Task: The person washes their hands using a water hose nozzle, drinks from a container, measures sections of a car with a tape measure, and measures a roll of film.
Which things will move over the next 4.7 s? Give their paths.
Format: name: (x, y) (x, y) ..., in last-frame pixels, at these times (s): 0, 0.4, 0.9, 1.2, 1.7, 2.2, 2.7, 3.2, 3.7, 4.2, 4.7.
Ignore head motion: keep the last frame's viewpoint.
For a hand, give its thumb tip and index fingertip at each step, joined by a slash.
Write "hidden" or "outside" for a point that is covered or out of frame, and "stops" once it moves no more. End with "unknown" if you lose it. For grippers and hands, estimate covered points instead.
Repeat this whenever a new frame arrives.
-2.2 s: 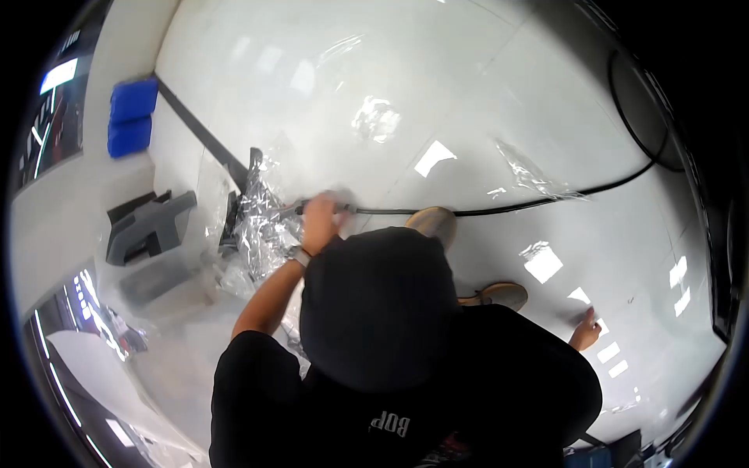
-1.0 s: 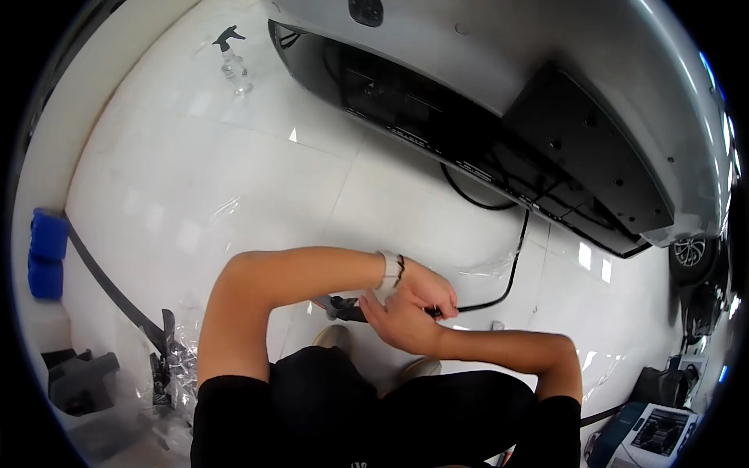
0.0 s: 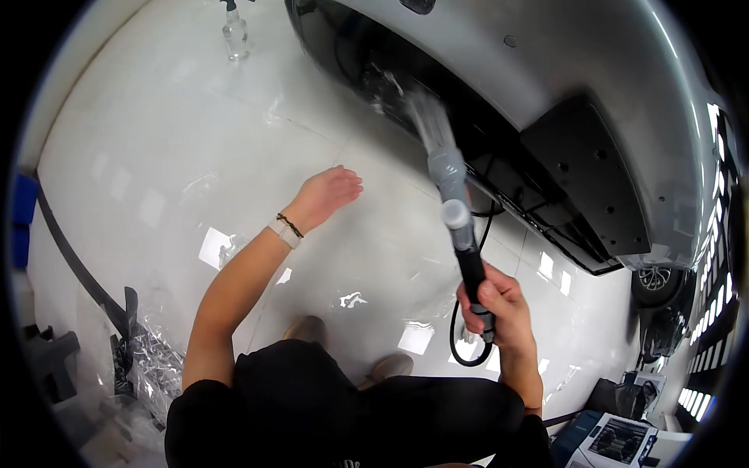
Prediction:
gray and black spray nozzle with hose: (461, 232) (515, 225) (422, 285) (389, 300) (414, 260) (492, 257) (542, 304) (512, 315) (582, 331) (589, 309) (575, 308)
left hand: (341, 168)/(351, 177) (333, 190)/(339, 197) (328, 189)/(337, 195) (332, 133)/(350, 139) (321, 56)/(346, 56) (386, 100)/(412, 129) (358, 84)/(369, 88) (432, 160)/(430, 170) (375, 162)/(372, 173) (365, 169)/(362, 180) (350, 172)/(346, 183)
right hand: (488, 282)/(458, 260) (531, 272)/(503, 252) (451, 331)/(434, 300) (421, 341)/(407, 314) (444, 328)/(427, 279) (508, 307)/(489, 276) (546, 335)/(530, 318) (525, 352)/(502, 333) (585, 357)/(568, 339) (595, 333)/(577, 312) (575, 333)/(559, 323)

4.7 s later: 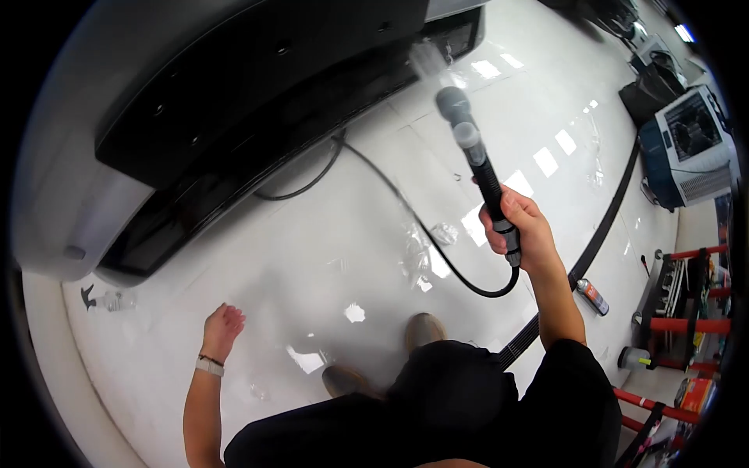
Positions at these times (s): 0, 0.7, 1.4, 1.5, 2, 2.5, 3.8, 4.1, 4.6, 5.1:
gray and black spray nozzle with hose: (476, 158) (517, 132) (343, 343) (336, 337) (281, 283) (290, 284) (318, 268) (312, 271) (315, 276) (301, 267)
left hand: (224, 304)/(233, 310) (224, 306)/(233, 313) (236, 262)/(247, 266) (236, 266)/(247, 269) (282, 279)/(301, 283) (300, 296)/(286, 287) (314, 297)/(302, 283) (308, 301)/(299, 288) (313, 302)/(301, 285) (283, 250)/(303, 261)
right hand: (510, 189)/(481, 193) (540, 152)/(514, 149) (382, 339)/(395, 350) (376, 334)/(390, 347) (281, 302)/(287, 306) (361, 191)/(353, 192) (361, 191)/(356, 194) (363, 199)/(359, 205) (355, 193)/(348, 201) (282, 262)/(287, 269)

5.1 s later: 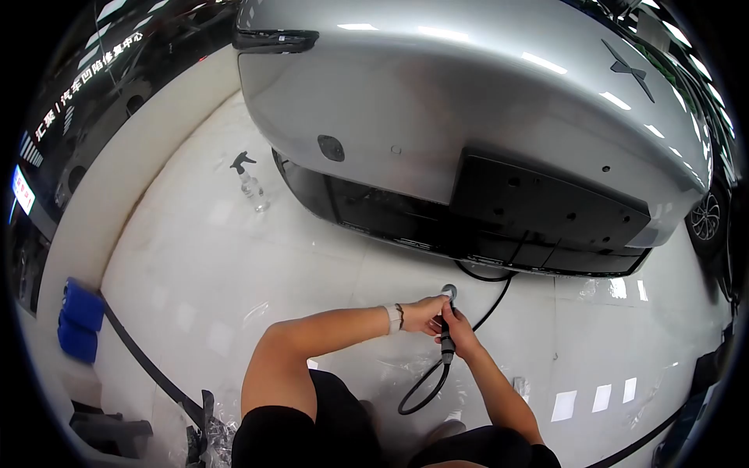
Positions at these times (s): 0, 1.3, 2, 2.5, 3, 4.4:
gray and black spray nozzle with hose: (447, 318) (433, 327) (447, 329) (457, 332) (453, 324) (423, 349)
left hand: (449, 300)/(449, 317) (392, 273)/(393, 291) (452, 338)/(443, 333) (455, 343)/(446, 332) (447, 310)/(450, 324) (305, 211)/(328, 214)
right hand: (445, 306)/(435, 311) (428, 341)/(425, 328) (502, 311)/(497, 312) (491, 323)/(488, 320) (434, 331)/(434, 330) (422, 382)/(413, 356)

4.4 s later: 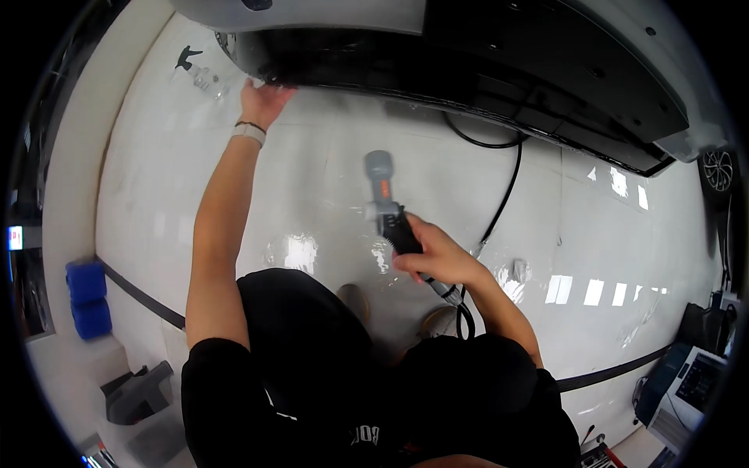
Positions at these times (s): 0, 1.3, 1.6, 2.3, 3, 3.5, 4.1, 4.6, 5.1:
gray and black spray nozzle with hose: (392, 220) (430, 160) stops
left hand: (249, 76)/(279, 74) (71, 321)/(67, 283) unknown
right hand: (399, 265)/(387, 229) (643, 451)/(649, 440) unknown

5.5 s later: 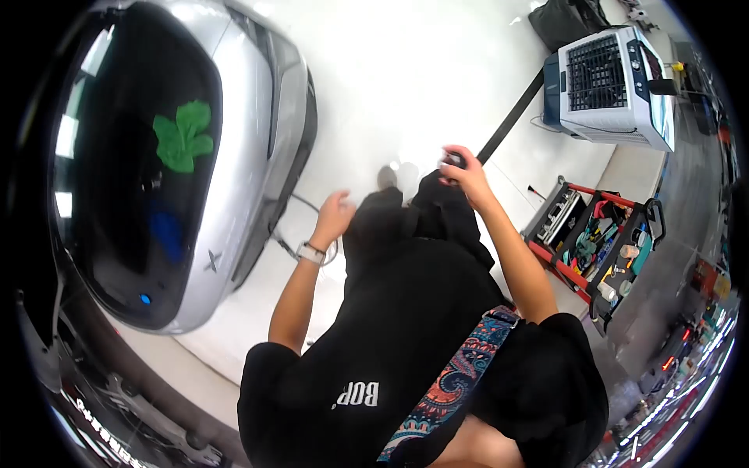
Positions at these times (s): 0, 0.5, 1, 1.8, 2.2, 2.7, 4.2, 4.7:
small black and silver key fob: (453, 160) (542, 168) (568, 56) (607, 113) (658, 120) (693, 104) hidden hidden
left hand: (353, 206)/(346, 192) (372, 185)/(371, 181) (406, 134)/(397, 136) (423, 1)/(423, 4) outside (641, 39)/(631, 27) (592, 48)/(588, 50) (592, 49)/(590, 53)
right hand: (444, 168)/(446, 150) (532, 171)/(533, 173) (530, 78)/(532, 75) (582, 131)/(584, 133) (633, 136)/(633, 144) (659, 109)/(668, 114) (670, 86)/(680, 96) (669, 87)/(679, 97)

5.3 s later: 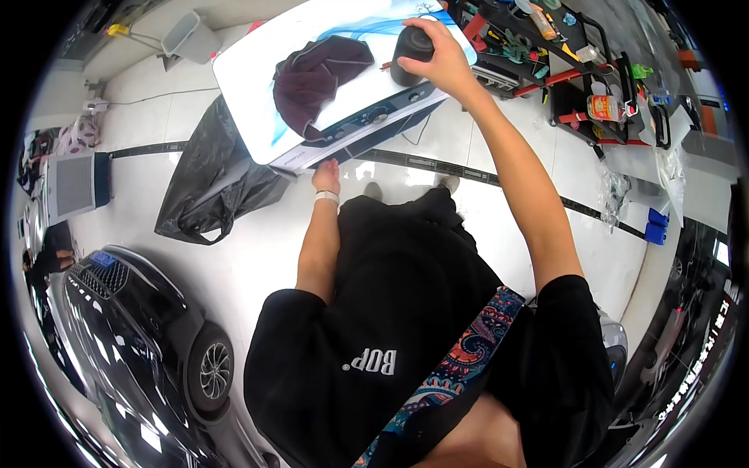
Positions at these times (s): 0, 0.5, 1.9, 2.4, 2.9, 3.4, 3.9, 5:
black thermos bottle: (410, 62) (409, 61) (501, 364) (526, 357) (527, 329) (527, 346) (550, 402) (597, 444)
black thermos lid: (415, 42) (416, 43) (514, 382) (535, 374) (552, 361) (553, 393) (439, 413) hidden
left hand: (323, 162)/(327, 160) (331, 166)/(335, 166) (497, 378)/(512, 382) (521, 369)/(533, 376) (533, 345)/(533, 365) (548, 352)/(528, 373) (564, 418)/(555, 439) (600, 463)/outside
right hand: (404, 59)/(407, 25) (402, 61)/(408, 26) (509, 396)/(534, 386) (533, 378)/(547, 392) (547, 364)/(556, 369) (546, 393)/(564, 391) (438, 425)/(437, 420) (430, 336)/(431, 331)

